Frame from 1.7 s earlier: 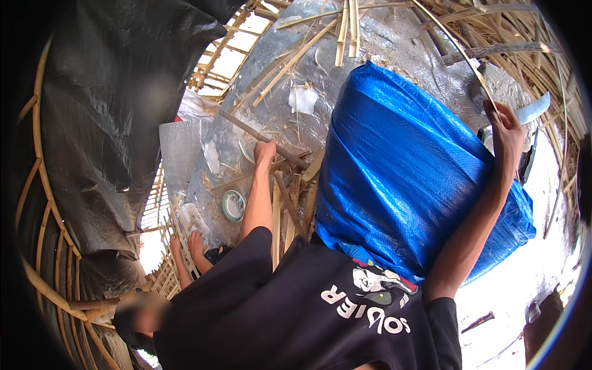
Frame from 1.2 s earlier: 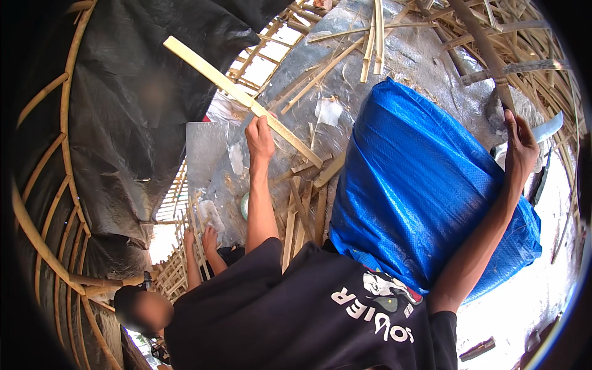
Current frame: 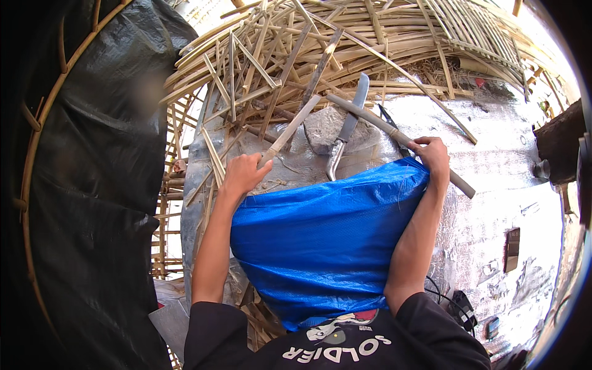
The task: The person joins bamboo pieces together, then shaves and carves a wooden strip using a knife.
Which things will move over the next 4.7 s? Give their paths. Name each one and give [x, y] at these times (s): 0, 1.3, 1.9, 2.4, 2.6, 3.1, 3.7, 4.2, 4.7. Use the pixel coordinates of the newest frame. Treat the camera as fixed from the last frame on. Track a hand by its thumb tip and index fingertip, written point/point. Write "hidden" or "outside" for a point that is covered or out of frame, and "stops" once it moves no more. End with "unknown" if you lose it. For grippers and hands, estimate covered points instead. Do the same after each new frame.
shorter bamboo strip: [279, 144] [289, 144] [286, 144] [287, 147] [284, 152] [280, 148] [275, 155] [288, 152] [289, 155]
longer bamboo strip: [400, 137] [344, 135] [373, 154] [373, 154] [373, 154] [373, 154] [361, 157] [377, 151] [399, 155]
machete with metal handle: [348, 128] [348, 128] [343, 140] [332, 152] [355, 132] [364, 81] [365, 103] [375, 109] [373, 106]
left hand: [270, 161]/[254, 167] [282, 157]/[268, 161] [282, 155]/[270, 160] [282, 161]/[269, 167] [280, 163]/[267, 169] [278, 160]/[265, 166] [270, 168]/[259, 174] [279, 169]/[265, 177] [282, 171]/[266, 179]
right hand: [409, 144]/[415, 144] [359, 132]/[368, 126] [315, 140]/[316, 145] [301, 160]/[295, 170] [326, 148]/[313, 156] [352, 111]/[365, 105] [351, 135]/[363, 128] [365, 134]/[382, 136] [357, 126]/[375, 129]

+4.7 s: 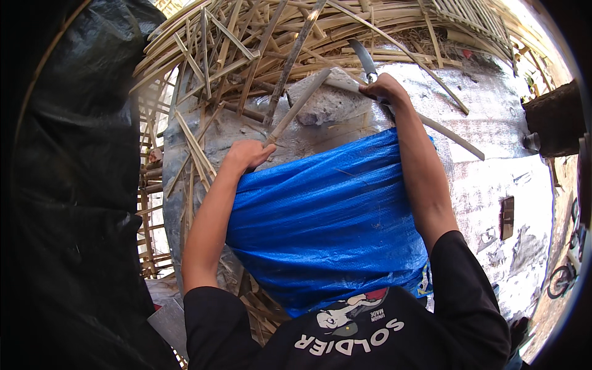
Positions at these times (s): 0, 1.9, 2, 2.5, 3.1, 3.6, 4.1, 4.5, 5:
shorter bamboo strip: [281, 127] [284, 123] [284, 123] [293, 114] [319, 70] [314, 69] [258, 139] [256, 139] [246, 147]
longer bamboo strip: [422, 118] [404, 112] [404, 112] [412, 110] [399, 98] [389, 98] [383, 104] [328, 80] [319, 81]
machete with metal handle: [369, 70] [348, 49] [349, 47] [355, 47] [349, 44] [341, 46] [333, 49] [327, 49] [318, 50]
left hand: [275, 146]/[257, 157] [277, 140]/[258, 153] [277, 139]/[258, 153] [283, 87]/[286, 94] [319, 61]/[319, 58] [312, 68]/[309, 66] [307, 78]/[303, 77] [304, 84]/[299, 84] [295, 89]/[293, 83]
right hand: [358, 90]/[377, 93] [329, 69]/[351, 75] [330, 68]/[351, 75] [334, 66]/[355, 70] [330, 63]/[349, 71] [325, 65]/[344, 74] [320, 69]/[339, 78] [314, 69]/[335, 78] [307, 70]/[327, 79]

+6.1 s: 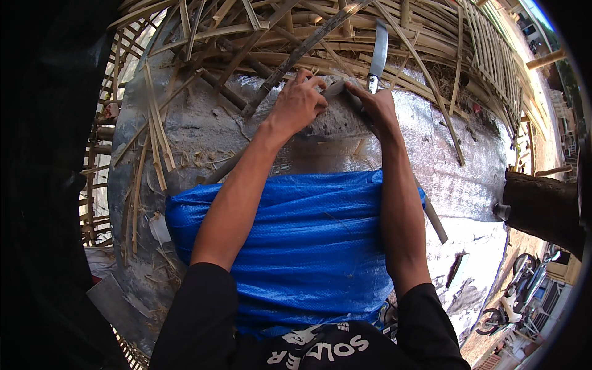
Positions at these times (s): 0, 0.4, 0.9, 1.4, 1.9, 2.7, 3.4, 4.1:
shorter bamboo strip: [235, 161] [329, 92] [242, 166] [255, 149] [248, 151] [242, 155] [245, 152] [254, 144]
longer bamboo strip: [368, 120] [414, 178] [413, 177] [415, 173] [388, 151] stops
machete with metal handle: [376, 70] [376, 69] [380, 72] [383, 66] [419, 111] [393, 104] [387, 102] [387, 102]
black multi-tool hammer: [387, 123] [387, 123] [387, 123] [387, 123] [387, 123] [387, 123] [430, 102] [422, 119]
left hand: [323, 111]/[324, 107] [334, 86]/[334, 81] [349, 77]/[350, 68] [355, 77]/[353, 71] [345, 79]/[342, 74] [339, 81]/[336, 74] [334, 87]/[333, 80] [340, 84]/[337, 77]
right hand: [348, 86]/[365, 106] [350, 85]/[366, 104] [356, 87]/[370, 106] [365, 82]/[378, 101] [417, 144]/[430, 139] [386, 137]/[392, 133] [413, 110]/[414, 110] [413, 123]/[423, 120]

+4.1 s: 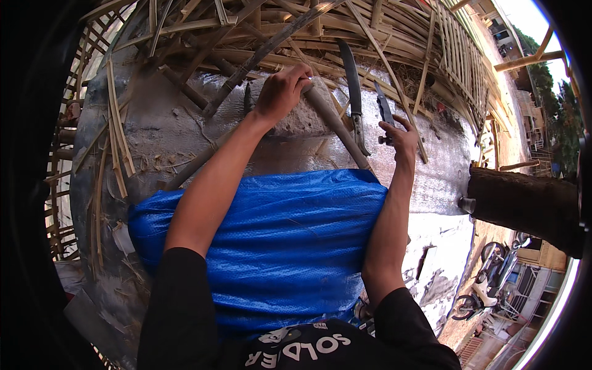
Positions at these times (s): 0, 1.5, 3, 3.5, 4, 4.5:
black multi-tool hammer: [387, 117] [375, 100] [384, 88] [375, 77] [377, 83] [371, 83]
left hand: [307, 82]/[305, 75] [300, 87]/[297, 78] [294, 83]/[292, 74] stops
right hand: [381, 122]/[390, 118] [380, 111]/[390, 110] [397, 68]/[405, 74] [383, 51]/[394, 64] [396, 66]/[401, 74] [381, 82]/[382, 89]

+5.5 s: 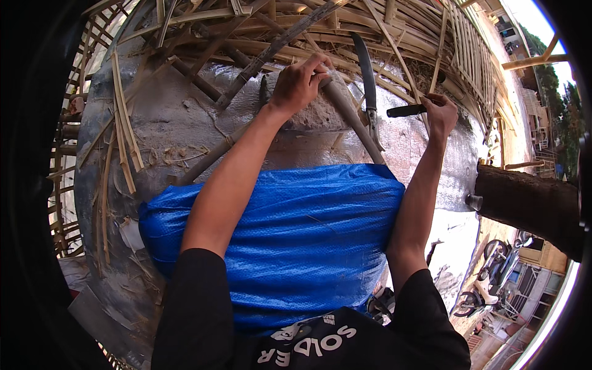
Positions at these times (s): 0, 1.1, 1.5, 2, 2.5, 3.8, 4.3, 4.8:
shorter bamboo strip: [228, 142] [221, 151] [219, 151] [220, 147] [221, 150] [221, 144] [222, 149] [228, 146]
black multi-tool hammer: [409, 110] [408, 91] [345, 79] [338, 81] [350, 82] [333, 80] [355, 79] [333, 94]
left hand: [327, 75]/[326, 62] [325, 78]/[319, 63] [322, 81]/[312, 66] [321, 77]/[310, 63] [323, 83]/[313, 69] [317, 78]/[306, 64] [317, 86]/[306, 69] [321, 88]/[311, 69]
right hand: [421, 96]/[428, 95] [409, 95]/[396, 105] [341, 96]/[337, 112] [339, 94]/[334, 112] [348, 97]/[344, 115] [338, 94]/[335, 112] [346, 98]/[338, 111] [334, 103]/[334, 119]

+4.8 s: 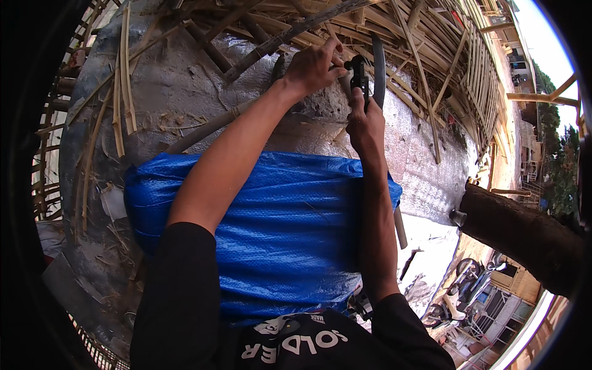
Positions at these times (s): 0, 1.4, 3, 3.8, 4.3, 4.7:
shorter bamboo strip: [233, 114] [232, 116] [229, 122] [207, 135] [233, 129] [242, 126]
longer bamboo strip: [348, 90] [348, 90] [348, 90] [368, 103] [380, 114] [385, 114]
black multi-tool hammer: [359, 79] [362, 76] [379, 79] [383, 83] [388, 81] [392, 75]
left hand: [345, 70]/[338, 50] [348, 71]/[344, 64] [347, 74]/[343, 67] [347, 71]/[348, 63] [351, 78]/[331, 72] [350, 83]/[330, 79]
right hand: [359, 87]/[353, 105] [365, 88]/[358, 103] [379, 88]/[363, 105] [372, 86]/[368, 106] [372, 91]/[373, 106] [372, 83]/[380, 98]

